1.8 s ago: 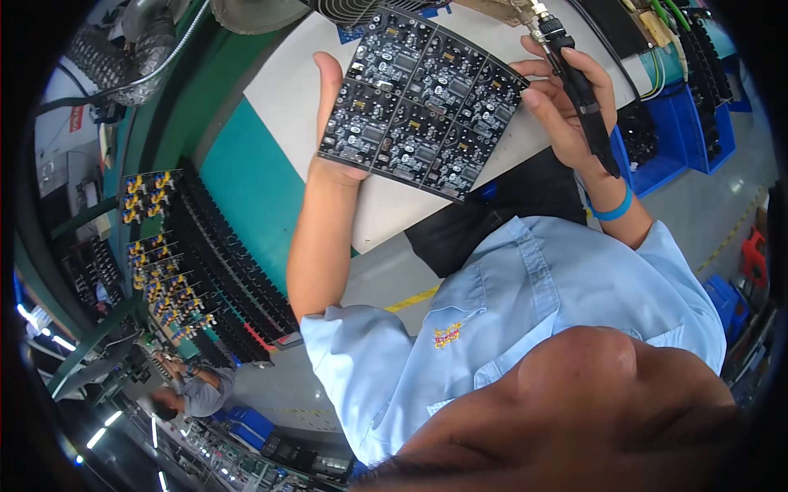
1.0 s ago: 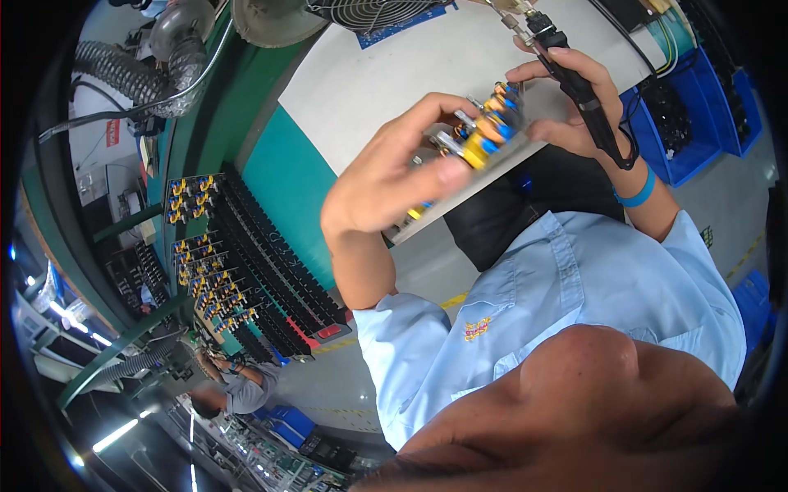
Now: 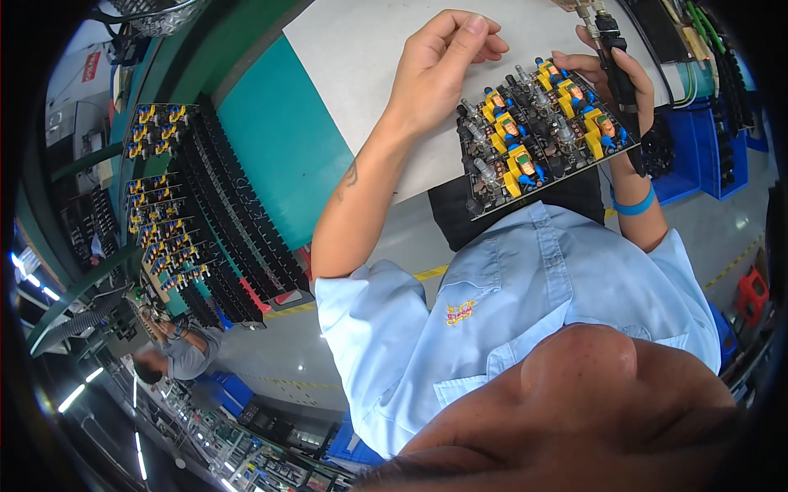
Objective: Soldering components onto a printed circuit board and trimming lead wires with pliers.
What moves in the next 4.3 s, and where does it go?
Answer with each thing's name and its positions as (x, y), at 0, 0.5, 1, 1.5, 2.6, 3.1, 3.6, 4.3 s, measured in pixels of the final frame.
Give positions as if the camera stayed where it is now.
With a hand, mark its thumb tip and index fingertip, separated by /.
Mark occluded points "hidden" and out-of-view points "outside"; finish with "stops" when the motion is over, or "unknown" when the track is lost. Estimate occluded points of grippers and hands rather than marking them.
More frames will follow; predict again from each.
black circuit board panel: (542, 138) (553, 121) (605, 22) (586, 18) (513, 25) (476, 25) (464, 37) (460, 39)
black soldering iron with feed tube: (617, 71) (632, 72) (676, 61) (673, 64) (649, 66) (623, 63) (613, 93) (606, 108)
left hand: (482, 23)/(501, 27) (449, 27)/(505, 12) outside (553, 10)/outside outside outside (439, 2)/outside (433, 3)/outside
right hand: (607, 106)/(612, 50) (585, 96)/(616, 40) (635, 58)/(665, 22) (637, 52)/(665, 22) (614, 48)/(631, 23) (600, 52)/(605, 26) (596, 101)/(599, 72) (592, 122)/(587, 95)

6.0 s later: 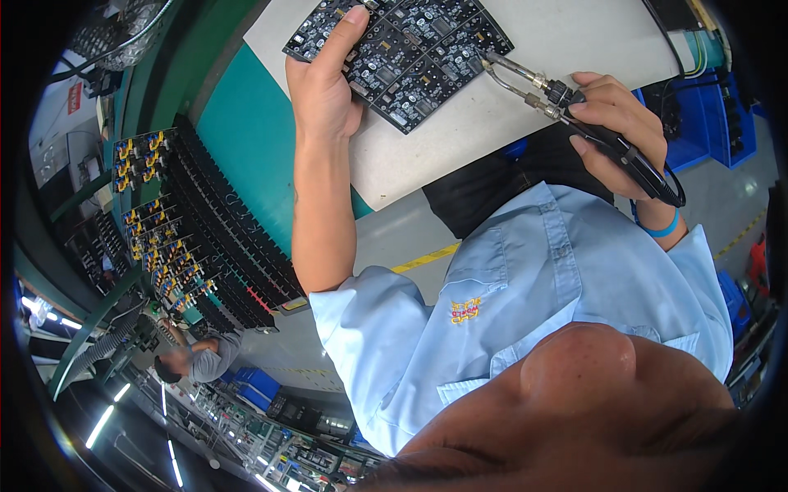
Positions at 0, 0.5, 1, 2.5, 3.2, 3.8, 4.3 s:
black soldering iron with feed tube: (591, 124) (587, 126) (605, 127) (601, 124) (655, 50) (597, 108) (603, 111)
right hand: (581, 139)/(569, 111) (577, 142)/(564, 111) (591, 141)/(582, 107) (590, 136)/(580, 107) (615, 36)/outside (584, 121)/(571, 88) (596, 124)/(584, 89)

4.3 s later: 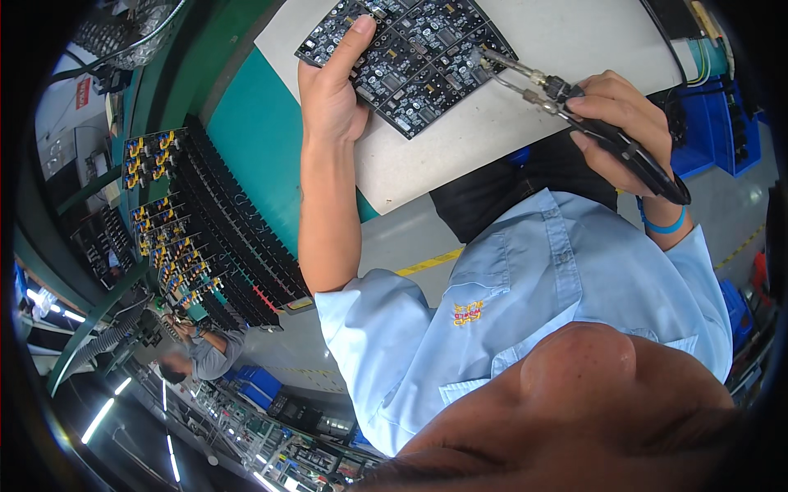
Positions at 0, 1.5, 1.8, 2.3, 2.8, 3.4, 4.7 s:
black soldering iron with feed tube: (593, 123) (629, 58) (630, 60) (629, 56) (635, 51) (635, 50) (575, 111)
right hand: (587, 135)/(574, 103) (599, 51)/(607, 20) (603, 53)/(609, 22) (598, 50)/(608, 14) (607, 47)/(613, 12) (608, 45)/(612, 8) (564, 125)/(548, 87)

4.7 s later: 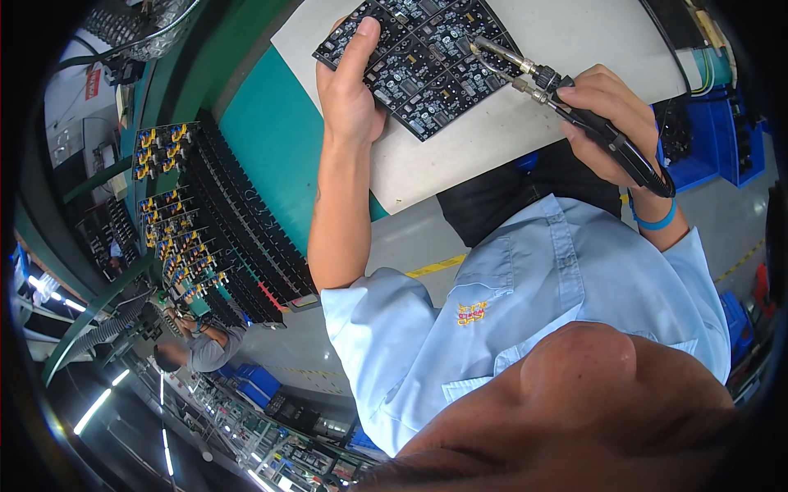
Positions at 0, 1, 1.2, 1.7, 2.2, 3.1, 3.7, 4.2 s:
black circuit board panel: (420, 57) (419, 55) (420, 54) (452, 24) outside (432, 22) (436, 51) (440, 50)
black soldering iron with feed tube: (581, 116) (584, 113) (585, 113) (645, 91) hidden (657, 32) (643, 44) (617, 120)
left hand: (368, 20)/(376, 5) (366, 21)/(378, 9) (370, 18)/(377, 2) outside outside (388, 1)/outside (402, 26)/(400, 19) (408, 28)/(401, 19)
right hand: (571, 128)/(557, 94) (573, 126)/(558, 92) (576, 126)/(560, 92) (625, 98)/(621, 56) unknown

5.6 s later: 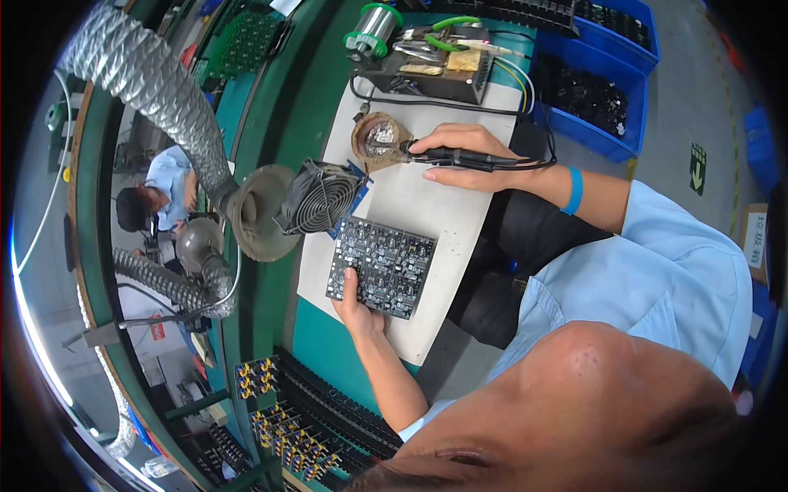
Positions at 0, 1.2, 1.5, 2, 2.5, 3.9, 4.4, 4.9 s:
black circuit board panel: (382, 266) (403, 247) (393, 228) (377, 244) (369, 253) (373, 257) (373, 259) (379, 263)
black soldering iron with feed tube: (453, 157) (487, 133) (465, 123) (444, 139) (437, 155) (439, 153) (439, 156) (447, 156)
left hand: (350, 272)/(350, 260) (371, 253)/(369, 240) (368, 232)/(368, 225) (350, 251)/(348, 239) (343, 260)/(341, 248) (344, 264)/(343, 250) (344, 265)/(343, 253) (349, 272)/(348, 259)
right hand: (436, 173)/(419, 151) (466, 146)/(452, 125) (453, 140)/(441, 122) (430, 154)/(414, 136) (419, 171)/(404, 154) (422, 167)/(406, 150) (422, 169)/(406, 152) (429, 170)/(413, 152)

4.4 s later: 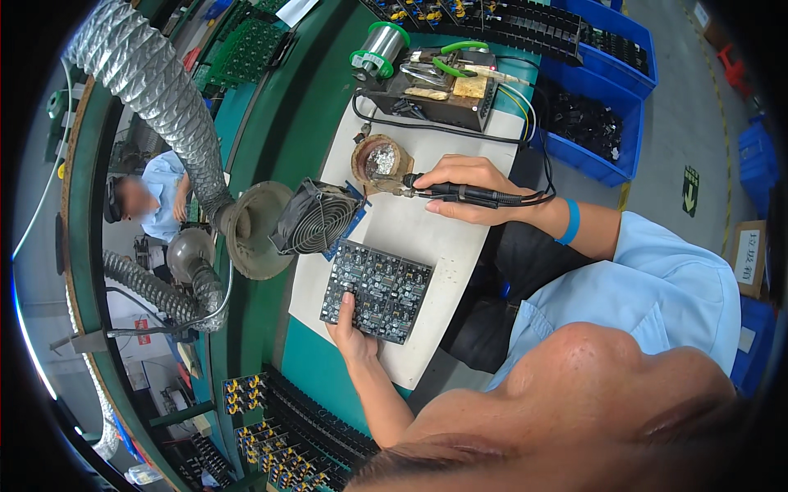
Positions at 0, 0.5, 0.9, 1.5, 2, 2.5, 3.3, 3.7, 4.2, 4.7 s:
black circuit board panel: (377, 292) (383, 297) (355, 304) (336, 361) (341, 370) (340, 353) (330, 334) (332, 336) (343, 315) (371, 290)
black soldering iron with feed tube: (454, 193) (463, 194) (415, 231) (382, 301) (401, 363) (388, 288) (370, 272) (377, 272) (392, 241) (438, 198)
left hand: (348, 298)/(346, 284) (354, 305)/(351, 291) (335, 312)/(331, 303) (319, 362)/(316, 355) (322, 369)/(320, 360) (324, 357)/(321, 347) (317, 335)/(311, 327) (323, 340)/(314, 331) (333, 323)/(322, 312) (354, 298)/(340, 286)
right hand: (435, 206)/(421, 188) (443, 208)/(429, 189) (405, 241)/(387, 229) (377, 307)/(360, 293) (408, 366)/(384, 359) (380, 298)/(366, 280) (365, 279)/(349, 264) (370, 281)/(354, 265) (387, 250)/(363, 237) (429, 209)/(405, 195)

